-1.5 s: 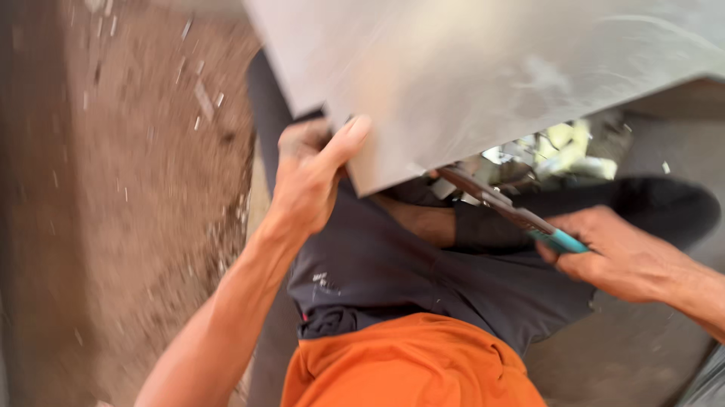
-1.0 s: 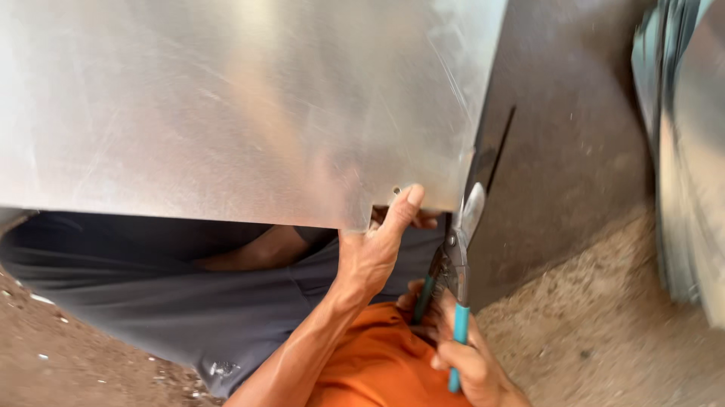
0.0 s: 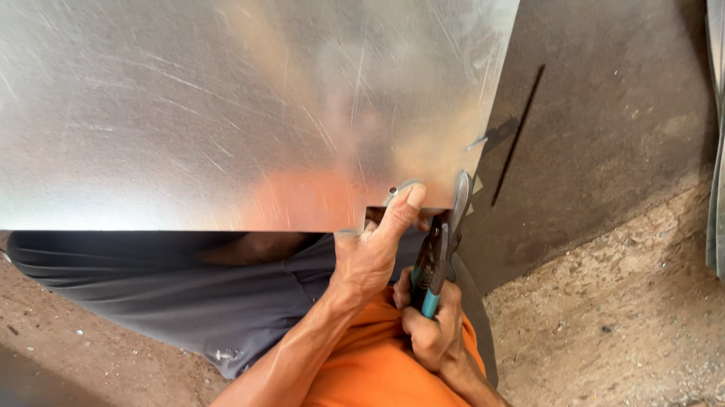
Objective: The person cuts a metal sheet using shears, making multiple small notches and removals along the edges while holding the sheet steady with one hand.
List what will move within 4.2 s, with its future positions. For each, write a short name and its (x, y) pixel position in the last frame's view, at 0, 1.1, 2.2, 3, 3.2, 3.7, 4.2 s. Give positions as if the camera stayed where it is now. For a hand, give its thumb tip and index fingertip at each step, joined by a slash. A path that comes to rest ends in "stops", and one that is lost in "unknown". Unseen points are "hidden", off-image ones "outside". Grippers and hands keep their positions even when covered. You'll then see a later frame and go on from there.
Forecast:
teal-handled tin snips: (442, 246) (322, 221) (219, 256) (215, 239) (227, 222) (205, 276) (219, 231)
notched metal sheet with curved edge: (255, 113) outside outside outside outside outside outside
left hand: (416, 196)/(420, 192) (63, 302)/(58, 284) (39, 281)/(60, 257) (19, 303)/(33, 285) (26, 297)/(39, 280) (38, 291)/(49, 277) (34, 302)/(45, 286)
right hand: (413, 311)/(402, 288) (350, 284)/(353, 278) (231, 343)/(225, 295) (238, 291)/(233, 261) (257, 269)/(255, 249) (203, 369)/(211, 319) (244, 288)/(247, 260)

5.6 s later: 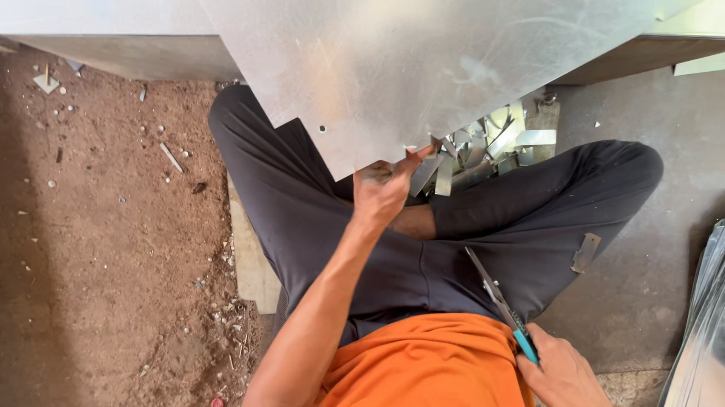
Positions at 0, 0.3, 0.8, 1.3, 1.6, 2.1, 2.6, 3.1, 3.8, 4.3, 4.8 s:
teal-handled tin snips: (503, 308) (487, 303) (483, 308) (478, 313) stops
notched metal sheet with curved edge: (419, 62) (423, 57) (433, 17) (545, 29) outside outside outside outside outside outside outside
left hand: (425, 151)/(425, 148) (421, 159)/(413, 158) (305, 182)/(320, 161) (412, 216)/(411, 207) outside outside outside outside outside (544, 171)/(532, 178) (471, 206)/(463, 203)
right hand: (522, 354)/(528, 333) (513, 332)/(530, 326) (412, 245)/(409, 222) (523, 254)/(529, 243) (579, 282)/(563, 265) (560, 239)/(555, 227) (590, 225)/(587, 215) (634, 284)/(621, 276) outside outside outside

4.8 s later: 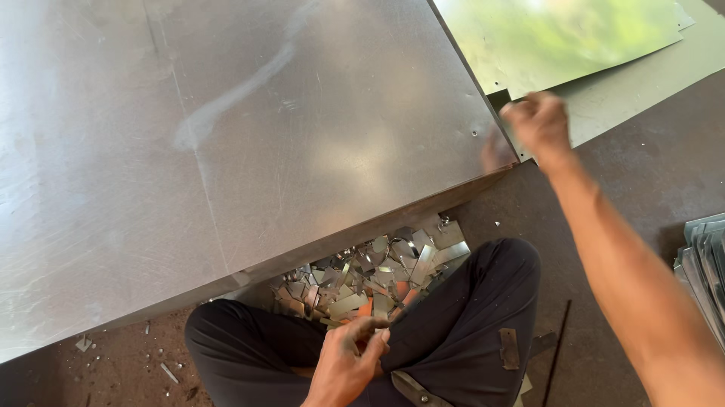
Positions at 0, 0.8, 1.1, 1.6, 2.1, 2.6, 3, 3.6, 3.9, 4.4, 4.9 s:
notched metal sheet with curved edge: (555, 40) (558, 41) (557, 61) (557, 61) (557, 61) hidden hidden hidden hidden hidden hidden
large rectangular metal sheet: (227, 141) (227, 141) (227, 141) (247, 201) (256, 249) (268, 270) (267, 270) (301, 269) (293, 276) (286, 271) (280, 273)
small dark metal marking gauge: (510, 348) (510, 348) (510, 348) (510, 348) (495, 394) (439, 302) (461, 340) (496, 340) (453, 349) (497, 333) (388, 361)
right hand: (510, 112)/(520, 106) (564, 117)/(567, 126) (536, 156)/(533, 150) (531, 181)/(535, 173) (484, 380)/(503, 374) (459, 293)/(445, 290) (484, 338)/(468, 339) (494, 345)/(503, 331) (432, 332)/(437, 330) (508, 332)/(494, 319) (404, 338)/(414, 343)

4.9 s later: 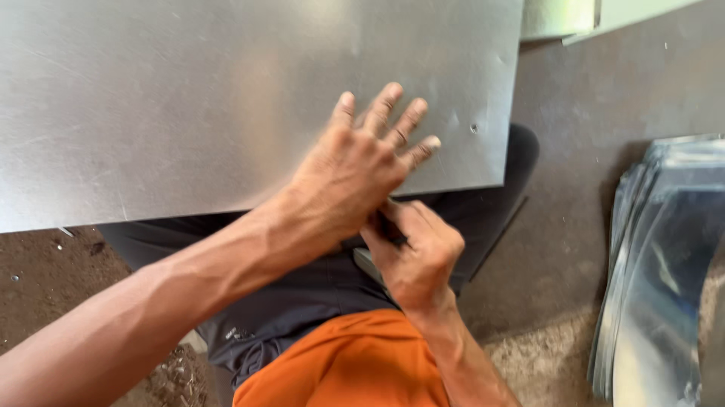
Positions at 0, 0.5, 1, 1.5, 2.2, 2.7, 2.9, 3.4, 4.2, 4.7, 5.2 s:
teal-handled tin snips: (367, 265) (367, 265) (445, 362) (286, 342) (318, 310) (424, 285) (429, 273) (409, 259) (389, 263) (436, 286) (459, 280)
large rectangular metal sheet: (249, 102) (230, 127) (241, 194) (161, 243) (207, 225) (249, 170) (273, 173) (265, 173) (243, 177) (216, 164) (196, 160)
small dark metal marking gauge: (389, 226) (472, 234) stops
wide metal corner offcut: hidden hidden hidden hidden hidden hidden hidden hidden (424, 183) (432, 180) (433, 159)
left hand: (375, 186)/(439, 139) (423, 270)/(417, 249) (277, 289)/(276, 271) (247, 333)/(251, 339) (225, 325)/(237, 306) (388, 226)/(389, 216) (395, 227)/(396, 214) (384, 231)/(387, 221) (379, 242)/(386, 238) (400, 188)/(404, 180) (401, 223)/(396, 195)
right hand: (412, 204)/(421, 209) (465, 305)/(473, 269) (484, 347)/(474, 318) (420, 322)/(384, 282) (430, 295)/(418, 281) (424, 354)/(397, 310) (418, 355)/(398, 299) (400, 322)/(391, 310) (385, 291)/(389, 290) (438, 320)/(440, 318) (450, 319)/(446, 314)

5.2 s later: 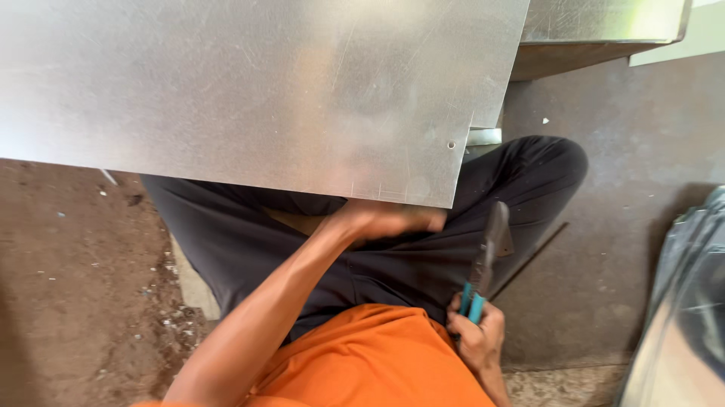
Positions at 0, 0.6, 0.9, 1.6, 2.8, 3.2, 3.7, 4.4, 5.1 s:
teal-handled tin snips: (484, 266) (504, 249) (512, 232) (483, 304) (334, 285) (351, 274) (439, 266) (436, 260) (431, 264)
large rectangular metal sheet: (255, 93) (373, 83) (389, 88) (269, 146) (176, 186) (193, 166) (209, 137) (294, 134) (278, 133)
thin metal offcut strip: hidden hidden hidden hidden hidden (248, 272) (280, 271) stops
left hand: (438, 196)/(436, 170) (503, 201)/(499, 190) (519, 193)/(514, 183) (349, 243)/(346, 226) (230, 308)/(227, 245) (213, 300)/(215, 251) (269, 223)/(280, 209) (419, 203)/(431, 199) (384, 200)/(389, 193)
right hand: (459, 314)/(456, 309) (470, 299)/(456, 260) (480, 280)/(467, 268) (477, 340)/(475, 332) (361, 332)/(352, 312) (383, 312)/(380, 301) (434, 325)/(422, 317) (413, 316)/(407, 295) (437, 322)/(426, 293)

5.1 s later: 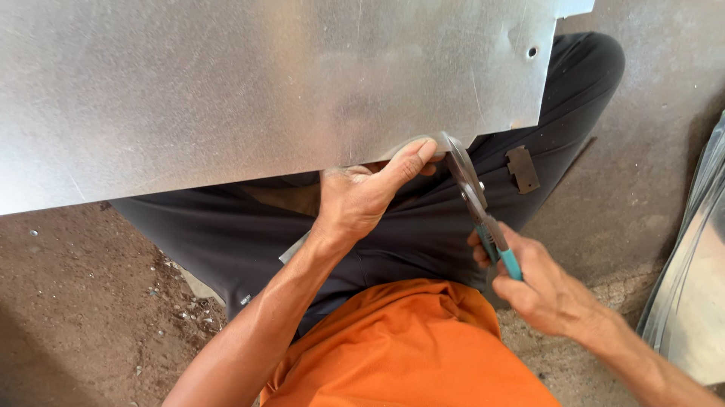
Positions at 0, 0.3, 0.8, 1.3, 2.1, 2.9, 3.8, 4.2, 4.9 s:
teal-handled tin snips: (481, 215) (497, 213) (483, 210) (544, 193) (476, 230) (497, 252) (500, 241) (501, 240) (503, 230)
large rectangular metal sheet: (272, 90) (279, 81) (317, 67) (325, 65) (327, 63) (267, 76) (236, 60) (235, 57) (237, 72)
thin metal offcut strip: (293, 249) (293, 249) (293, 249) (293, 249) (293, 249) (293, 249) (293, 249) (293, 249) (310, 237)
left hand: (423, 153)/(426, 142) (416, 149)/(415, 136) (476, 144)/(474, 130) (463, 132)/(469, 126) (476, 139)/(470, 124) (516, 142)/(516, 138) (523, 127)/(514, 126) (498, 135)/(486, 120) (293, 250)/(284, 205)
right hand: (499, 281)/(478, 246) (515, 269)/(502, 255) (452, 281)/(436, 244) (558, 250)/(546, 224) (461, 307)/(445, 256) (485, 303)/(481, 291) (486, 290)/(470, 279) (487, 292)/(471, 279) (489, 284)/(471, 272)

